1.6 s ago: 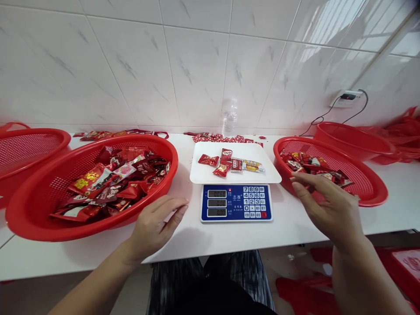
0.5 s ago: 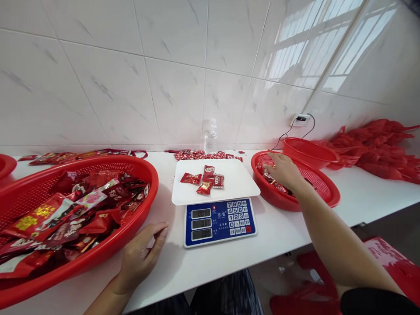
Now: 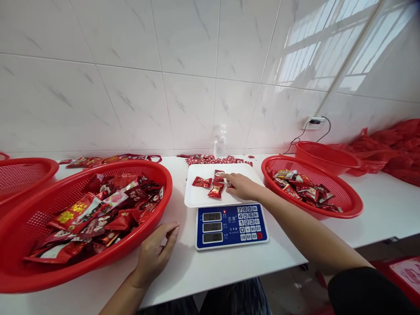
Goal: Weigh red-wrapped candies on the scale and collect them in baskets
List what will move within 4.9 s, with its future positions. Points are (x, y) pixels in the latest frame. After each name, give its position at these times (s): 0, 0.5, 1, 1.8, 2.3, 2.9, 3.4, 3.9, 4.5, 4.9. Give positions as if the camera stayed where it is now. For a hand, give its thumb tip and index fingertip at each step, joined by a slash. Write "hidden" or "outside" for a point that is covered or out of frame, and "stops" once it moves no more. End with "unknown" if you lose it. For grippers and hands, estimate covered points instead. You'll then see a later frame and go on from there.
red and gold candy: (215, 191) (215, 191) (224, 187) hidden hidden hidden hidden hidden hidden hidden
red wrapped candy: (202, 182) (202, 182) (202, 182) (202, 182) (202, 182) (219, 180) hidden hidden hidden hidden
large red candy packet: hidden hidden hidden hidden hidden hidden hidden hidden (213, 174) (225, 179)
left hand: (177, 232)/(179, 228) (179, 233)/(182, 229) (178, 233)/(181, 229) (177, 233)/(180, 230) (178, 236)/(183, 232) (179, 246)/(185, 243) (128, 233)/(144, 209) unknown
right hand: (227, 189)/(219, 177) (259, 169)/(258, 161) (228, 190)/(221, 185) (218, 181)/(213, 181) (272, 169)/(270, 165) (220, 183)/(216, 181) (271, 188)/(268, 178) (248, 204)/(244, 190) (241, 203)/(233, 191) (242, 198)/(235, 188)

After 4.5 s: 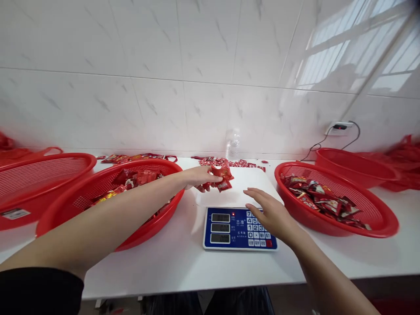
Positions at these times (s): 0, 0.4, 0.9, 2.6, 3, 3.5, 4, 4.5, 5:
large red candy packet: (224, 174) (236, 179) stops
small red candy with gold mark: hidden (247, 199) (245, 198) (252, 229) (248, 229) (249, 228) (261, 228) (252, 217) (258, 215)
small dark red candy: hidden hidden hidden hidden (148, 199) (164, 171) (215, 181) stops
red and white candy: hidden hidden hidden hidden (154, 198) (174, 172) (209, 168) (220, 166) (220, 172)
left hand: (220, 181)/(220, 178) (231, 191)/(231, 176) (235, 193)/(231, 177) unknown
right hand: (250, 205)/(243, 193) (251, 201)/(245, 190) (246, 199)/(240, 193) (253, 233)/(247, 223) (248, 233)/(242, 224) (250, 234)/(243, 225) (262, 231)/(255, 221) (253, 220)/(246, 211) (258, 220)/(252, 210)

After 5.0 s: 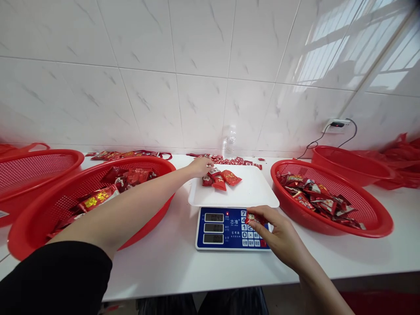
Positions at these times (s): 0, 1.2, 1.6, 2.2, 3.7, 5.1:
small red candy with gold mark: (251, 217) (235, 199) (235, 192) (235, 192) (235, 192) (294, 217)
red candy with white picture: hidden hidden hidden (154, 195) (219, 194) (219, 194)
right hand: (251, 222)/(246, 211) (240, 196)/(237, 186) (252, 205)/(248, 193) (258, 211)/(254, 198) (250, 206)/(245, 199) (288, 228)/(303, 209)

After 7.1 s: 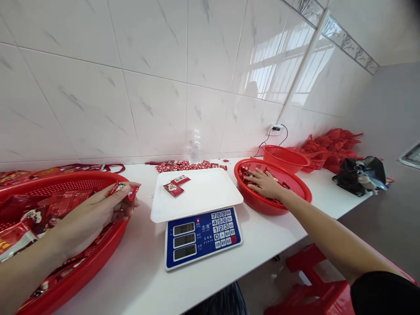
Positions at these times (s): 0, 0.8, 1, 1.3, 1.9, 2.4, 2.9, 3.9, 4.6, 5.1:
red candy with white picture: (173, 189) (173, 189) (168, 192) (193, 186) hidden hidden hidden hidden hidden hidden
orange-red candy packet: hidden hidden hidden hidden hidden hidden hidden (143, 197) (203, 196) (199, 201)
long pink candy packet: hidden hidden hidden hidden hidden hidden (101, 224) (130, 172) (152, 190) (162, 196)
brown-red candy with white picture: hidden hidden hidden hidden hidden hidden hidden hidden (161, 194) (176, 195)
left hand: (133, 188)/(137, 193) (124, 186)/(124, 192) (118, 190)/(117, 197) (124, 190)/(124, 198) (132, 204)/(128, 208) (131, 214)/(136, 213) (101, 230)/(108, 212) (153, 163)/(153, 169) (174, 181)/(174, 183) (181, 184)/(180, 187)
right hand: (250, 186)/(244, 177) (196, 186)/(193, 171) (166, 197)/(164, 188) (196, 188)/(191, 184) (250, 182)/(249, 171) (215, 211)/(209, 196) (218, 218)/(210, 202) (175, 215)/(170, 193) (205, 181)/(205, 169) (189, 183)/(191, 184)

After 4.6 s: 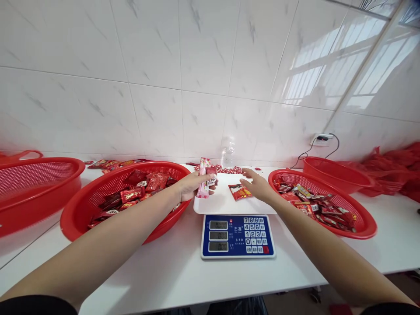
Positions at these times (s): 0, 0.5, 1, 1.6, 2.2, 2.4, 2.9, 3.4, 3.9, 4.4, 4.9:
long pink candy packet: (203, 179) (210, 185) (225, 183) (223, 189) (222, 182) (221, 181) (219, 180) (220, 182) (222, 184) stops
brown-red candy with white picture: (213, 182) (221, 186) (232, 197) stops
small red candy: hidden hidden hidden hidden (223, 189) (224, 181) (232, 185) stops
left hand: (215, 176)/(215, 177) (220, 179)/(219, 182) (226, 189)/(221, 182) (207, 168)/(211, 172) (222, 183)/(219, 176) (216, 178)/(214, 173) (218, 189)/(216, 182) (211, 188)/(214, 181) (209, 181)/(210, 172) (155, 222)/(164, 209) unknown
right hand: (240, 180)/(240, 170) (227, 179)/(228, 181) (229, 174)/(226, 174) (233, 177)/(231, 174) (221, 187)/(217, 183) (226, 183)/(222, 182) (241, 193)/(234, 186) (210, 186)/(210, 178) (216, 186)/(215, 185) (245, 197)/(237, 189) (238, 207)/(231, 198)

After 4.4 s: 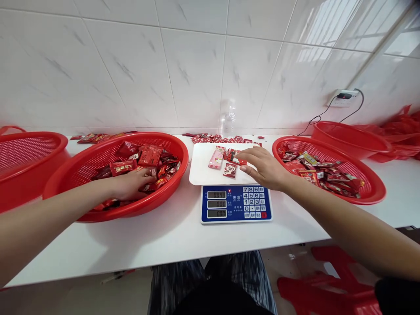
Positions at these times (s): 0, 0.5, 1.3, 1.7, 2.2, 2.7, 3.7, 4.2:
dark red candy with white lettering: hidden hidden hidden (198, 157) (213, 169) (213, 169) (210, 166) (215, 165)
red candy with yellow print: hidden hidden hidden (207, 159) (233, 155) (225, 161) hidden hidden
maroon candy packet: hidden hidden hidden (201, 130) (213, 131) (194, 140) (189, 141) (191, 145)
right hand: (241, 169)/(233, 160) (233, 180)/(225, 170) (229, 184)/(222, 171) (210, 162)/(207, 160) (240, 159)/(241, 162) (239, 153)/(237, 146) (206, 175)/(207, 157) (209, 171)/(211, 165)

